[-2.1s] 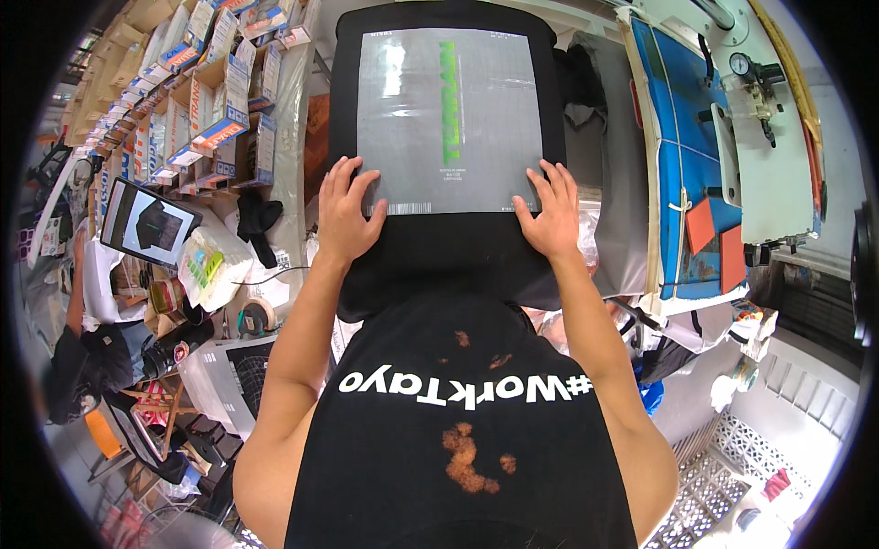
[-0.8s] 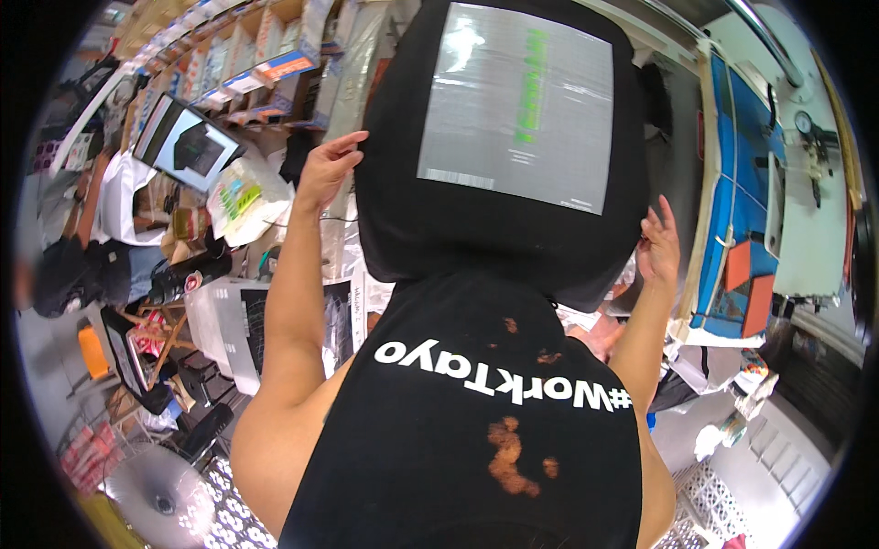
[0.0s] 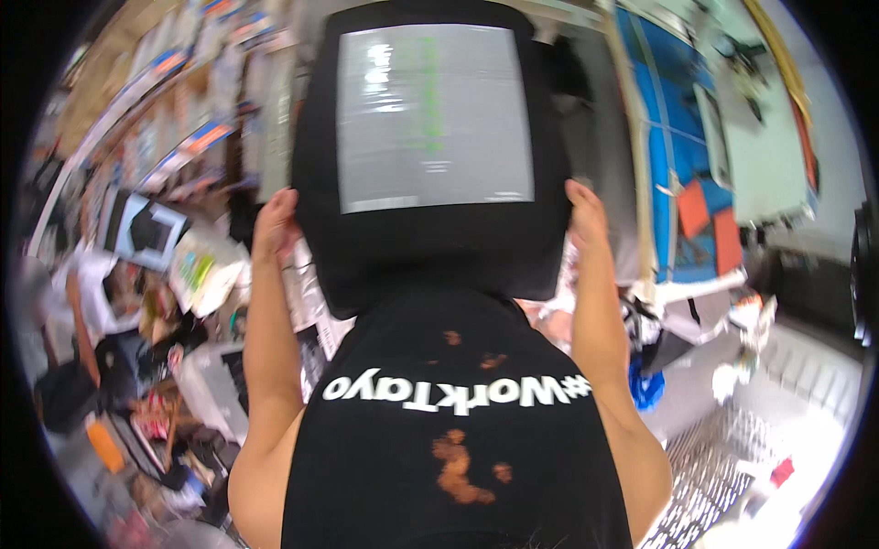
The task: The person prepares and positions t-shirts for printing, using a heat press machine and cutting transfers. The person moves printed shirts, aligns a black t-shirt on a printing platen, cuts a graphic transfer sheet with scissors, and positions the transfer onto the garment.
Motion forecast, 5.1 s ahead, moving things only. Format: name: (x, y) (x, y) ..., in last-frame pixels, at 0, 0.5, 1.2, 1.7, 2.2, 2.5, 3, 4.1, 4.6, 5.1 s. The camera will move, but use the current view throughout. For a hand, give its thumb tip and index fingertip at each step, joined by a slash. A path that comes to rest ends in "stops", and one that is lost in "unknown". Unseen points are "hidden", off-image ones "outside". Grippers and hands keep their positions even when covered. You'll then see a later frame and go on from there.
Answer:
left hand: (295, 189)/(307, 185) (300, 200)/(307, 196) (308, 224)/(328, 222) (336, 198)/(334, 188) (361, 199)/(358, 187) (352, 186)/(346, 174) (295, 202)/(302, 191) (291, 223)/(299, 188) (303, 190)/(299, 183) (361, 189)/(353, 173)
right hand: (572, 183)/(566, 181) (579, 183)/(570, 185) (566, 212)/(555, 216) (540, 192)/(544, 178) (522, 197)/(526, 183) (531, 187)/(538, 175) (566, 184)/(554, 185) (584, 202)/(580, 182) (568, 183)/(575, 175) (517, 191)/(526, 174)

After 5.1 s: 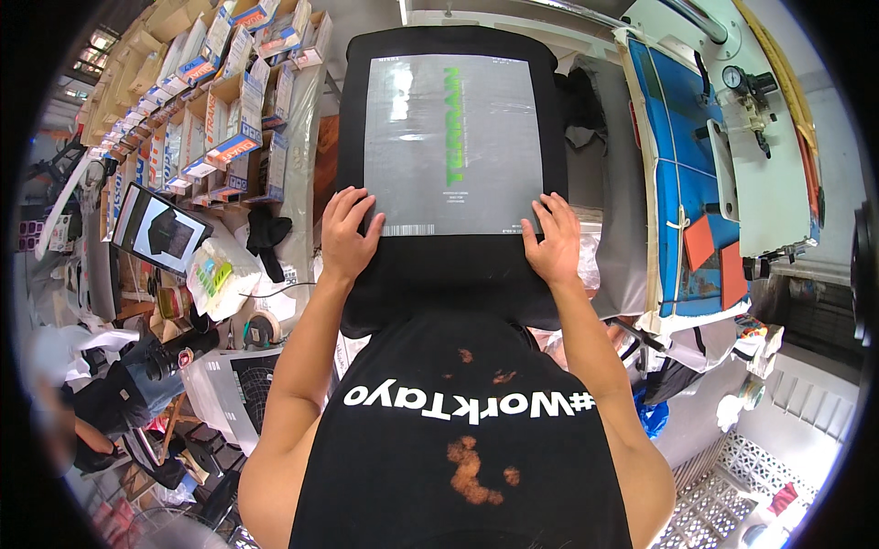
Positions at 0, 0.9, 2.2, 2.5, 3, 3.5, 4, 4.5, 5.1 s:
left hand: (379, 215)/(372, 199) (313, 226)/(321, 218) (310, 94)/(335, 91) (278, 107)/(289, 99) (278, 104)/(289, 92) (272, 110)/(283, 100) (308, 130)/(309, 123) (382, 217)/(379, 200) (385, 218)/(380, 200)
right hand: (528, 221)/(537, 204) (593, 221)/(587, 214) (594, 110)/(581, 103) (602, 104)/(592, 93) (614, 103)/(598, 91) (612, 98)/(596, 85) (581, 121)/(578, 125) (522, 217)/(531, 194) (523, 217)/(532, 195)

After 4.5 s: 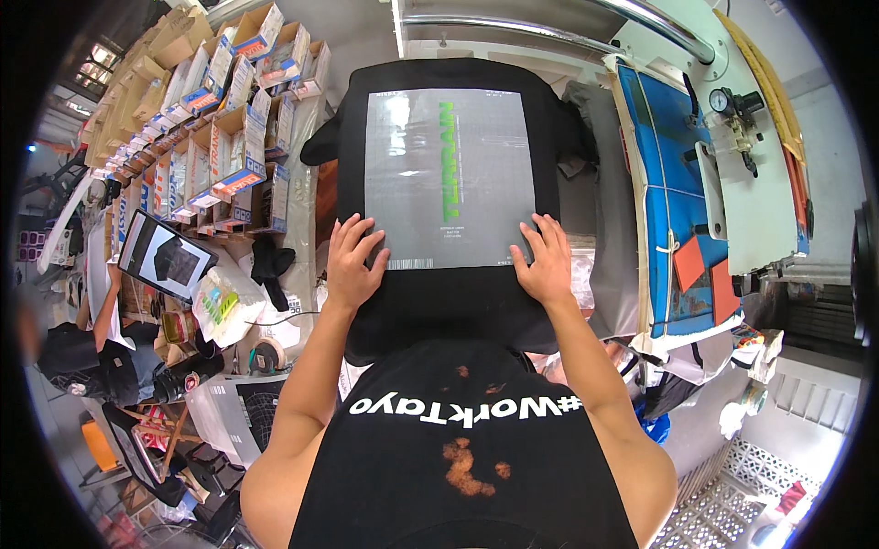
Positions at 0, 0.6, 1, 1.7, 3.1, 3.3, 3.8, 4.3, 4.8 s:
blue and white heat press head: (703, 189) (703, 189) (705, 190) (660, 198) (448, 203) stops
gray t-shirt with Champions print: (614, 220) (614, 220) (614, 220) (614, 220) (614, 220) (640, 203) (693, 217) outside outside
left hand: (383, 252)/(380, 235) (386, 252)/(381, 235) (384, 253)/(379, 236) (386, 244)/(382, 226) (494, 382)/(491, 372) (566, 337)/(566, 332) (670, 400)/(667, 388) outside (678, 542)/(672, 546)
right hand: (516, 248)/(526, 226) (517, 248)/(526, 227) (732, 264)/(739, 265) (688, 268)/(691, 266) (664, 286)/(676, 272) (689, 313)/(700, 299) (747, 221)/(744, 198) unknown

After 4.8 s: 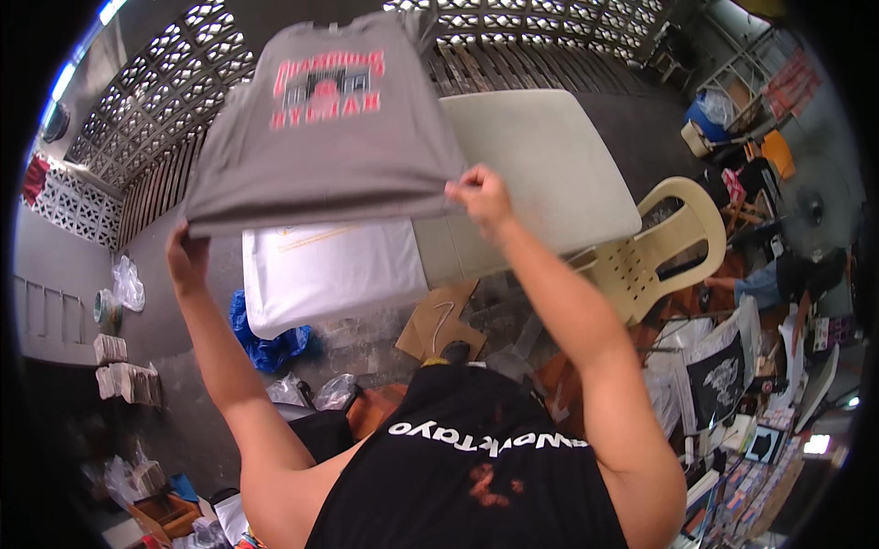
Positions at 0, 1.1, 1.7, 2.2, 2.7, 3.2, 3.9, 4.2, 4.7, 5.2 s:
blue and white heat press head: (700, 522) (700, 522) (700, 522) (722, 533) outside outside outside stops
gray t-shirt with Champions print: (327, 130) (410, 168) (410, 168) (410, 168) hidden hidden hidden hidden hidden hidden
left hand: (183, 223)/(192, 207) (562, 388)/(559, 383) (593, 390)/(591, 388) (640, 402)/(636, 403) (708, 452)/(705, 451) (740, 454)/(742, 447) (745, 450)/(747, 445) (745, 451)/(751, 446) stops
right hand: (446, 188)/(461, 187) (587, 469)/(588, 467) (679, 540)/(685, 539) outside outside stops

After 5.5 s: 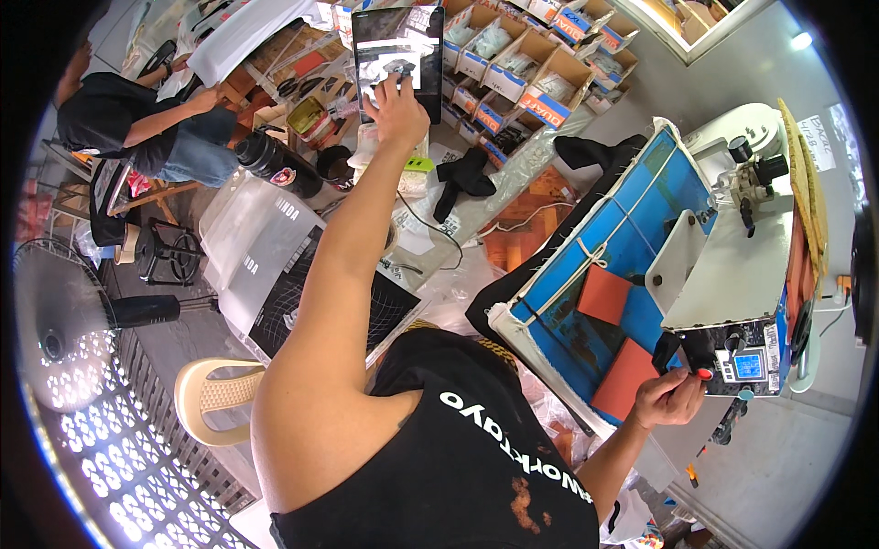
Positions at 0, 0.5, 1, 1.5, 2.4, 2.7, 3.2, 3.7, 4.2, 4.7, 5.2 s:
blue and white heat press head: (673, 272) (682, 269) (682, 268) (684, 282) (713, 290) (715, 295) (691, 275) (685, 271) stops
left hand: (415, 106)/(410, 81) (427, 110)/(428, 99) (439, 117)/(441, 102) (409, 99)/(415, 73) (409, 110)/(414, 83) (409, 109)/(413, 82) (415, 109)/(419, 90) (409, 114)/(416, 106) (402, 112)/(403, 103) (403, 109)/(404, 80) (403, 116)/(412, 87)
right hand: (690, 369)/(675, 379) (688, 370)/(675, 379) (689, 368)/(675, 379) (688, 400)/(682, 403) (702, 418)/(701, 407) (705, 425)/(703, 412) (684, 395)/(688, 395) (682, 390)/(673, 386) (680, 387)/(671, 381) (679, 386)/(670, 380) (681, 383)/(666, 390)

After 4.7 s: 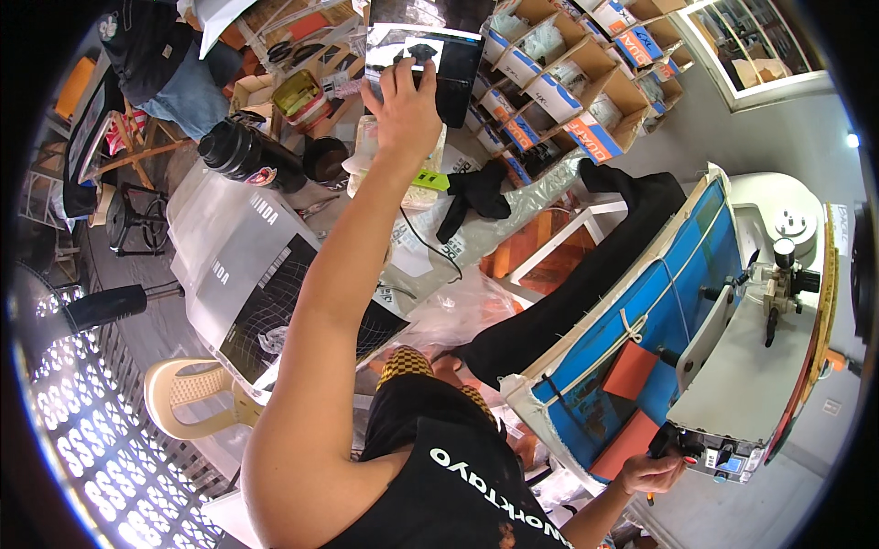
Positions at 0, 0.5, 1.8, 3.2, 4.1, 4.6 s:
black t-shirt with green-lettered transfer film: (588, 285) (588, 285) (502, 222) (146, 489) outside outside
blue and white heat press head: (700, 336) (699, 335) (691, 346) hidden (676, 529) (676, 529)
left hand: (420, 100)/(427, 65) (419, 110)/(437, 75) (367, 218)/(370, 224) unknown
right hand: (675, 461)/(666, 447) (677, 455)/(659, 454) (684, 402)/(685, 412) unknown

